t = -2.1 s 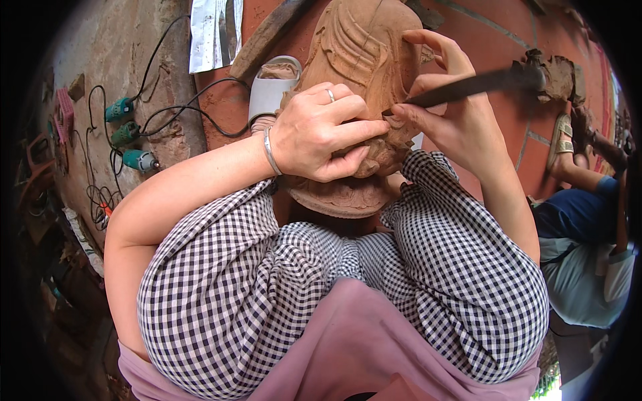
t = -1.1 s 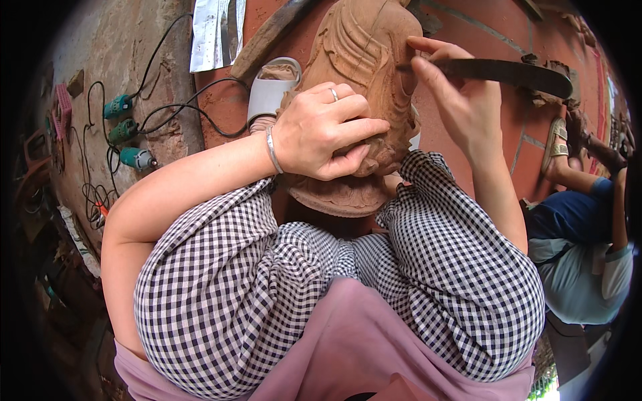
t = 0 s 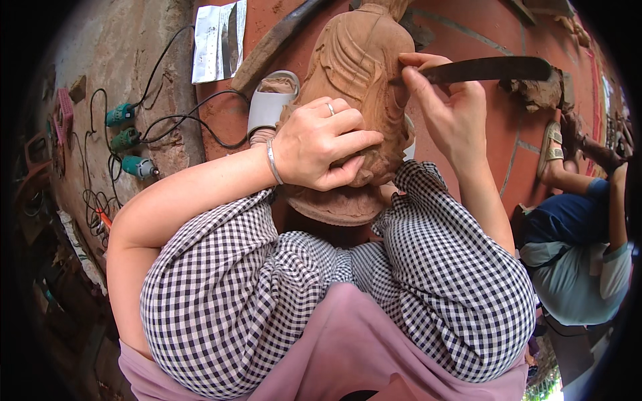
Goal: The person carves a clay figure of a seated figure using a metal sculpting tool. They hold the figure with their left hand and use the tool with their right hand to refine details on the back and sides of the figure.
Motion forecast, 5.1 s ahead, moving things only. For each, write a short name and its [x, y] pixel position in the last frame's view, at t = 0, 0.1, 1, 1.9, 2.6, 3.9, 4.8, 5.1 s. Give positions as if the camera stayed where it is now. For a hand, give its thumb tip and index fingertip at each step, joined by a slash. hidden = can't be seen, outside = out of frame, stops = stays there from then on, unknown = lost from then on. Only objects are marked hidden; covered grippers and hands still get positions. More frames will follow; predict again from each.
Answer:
flat metal sculpting tool: [471, 70] [453, 79] [441, 152] [555, 187] [473, 133] [452, 147] [423, 169] [427, 165]
brown carved seated figure on lotus base: [353, 110] [355, 110] [359, 105] [372, 113] [409, 177] [409, 177] [358, 107] [356, 109]
left hand: [350, 157]/[377, 137] [349, 157]/[376, 137] [358, 159]/[383, 136] [349, 126]/[360, 119] outside [532, 267]/[532, 233] [328, 175]/[348, 69] [329, 173]/[347, 68]
right hand: [400, 79]/[406, 72] [396, 86]/[401, 76] [400, 109]/[410, 109] [530, 178]/[521, 156] [470, 159]/[482, 141] [436, 117]/[431, 121] [386, 131]/[390, 127] [388, 128]/[392, 128]

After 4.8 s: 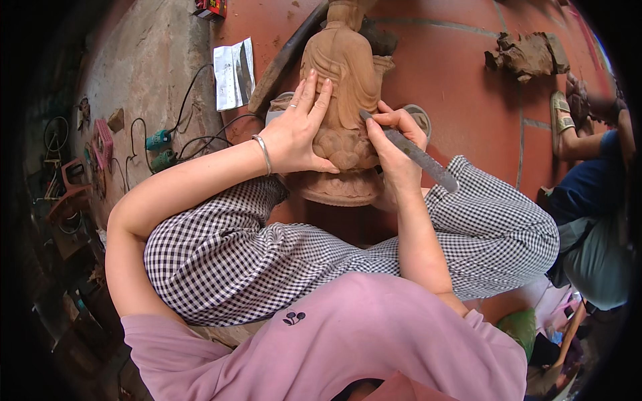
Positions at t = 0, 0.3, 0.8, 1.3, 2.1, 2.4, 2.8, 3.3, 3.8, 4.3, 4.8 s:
flat metal sculpting tool: [409, 150] [412, 147] [407, 141] [424, 142] [406, 143] [418, 141] [409, 138] [430, 134] [428, 128] [416, 123] [427, 119]
left hand: [330, 171]/[326, 79] [330, 169]/[326, 78] [330, 169]/[327, 79] [329, 168]/[326, 78] [320, 169]/[321, 79] stops
right hand: [368, 123]/[372, 119] [369, 120]/[374, 119] [365, 119]/[368, 118] [371, 118]/[375, 118] [362, 119]/[369, 116] [364, 118]/[369, 117] [360, 118]/[366, 116] [381, 111]/[383, 111] [380, 116]/[381, 116] [374, 114]/[374, 115] [380, 113]/[375, 113]

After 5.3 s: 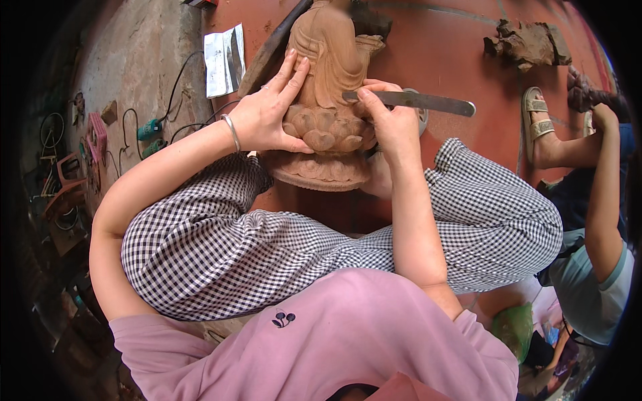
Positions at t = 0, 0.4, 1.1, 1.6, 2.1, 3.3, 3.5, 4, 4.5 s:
flat metal sculpting tool: [410, 100] [421, 98] [415, 101] [419, 97] [422, 105] [331, 76] [315, 65] [319, 83] [320, 56]
brown carved seated figure on lotus base: [327, 91] [327, 92] [328, 91] [327, 93] hidden [329, 103] stops
right hand: [364, 92]/[362, 92] [367, 91]/[364, 90] [366, 91]/[366, 90] [367, 89]/[365, 89] [373, 89]/[370, 92] [337, 83]/[323, 80] [335, 82]/[321, 81] [337, 84]/[322, 82] [343, 79]/[328, 75]

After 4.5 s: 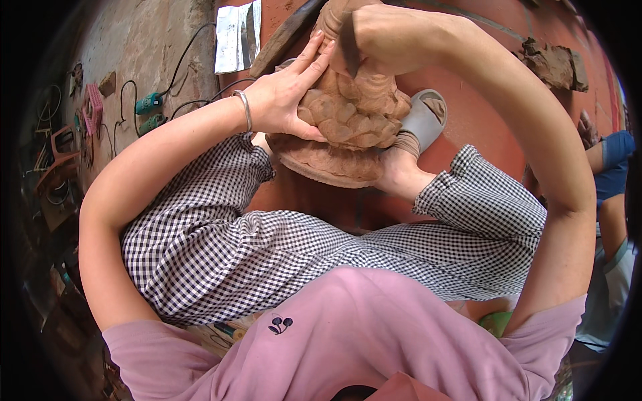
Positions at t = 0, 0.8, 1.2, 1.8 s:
flat metal sculpting tool: [348, 42] [346, 71] [323, 67] [341, 69]
right hand: [370, 71]/[354, 64] [355, 73]/[329, 72] [359, 72]/[337, 68] [373, 76]/[355, 62]

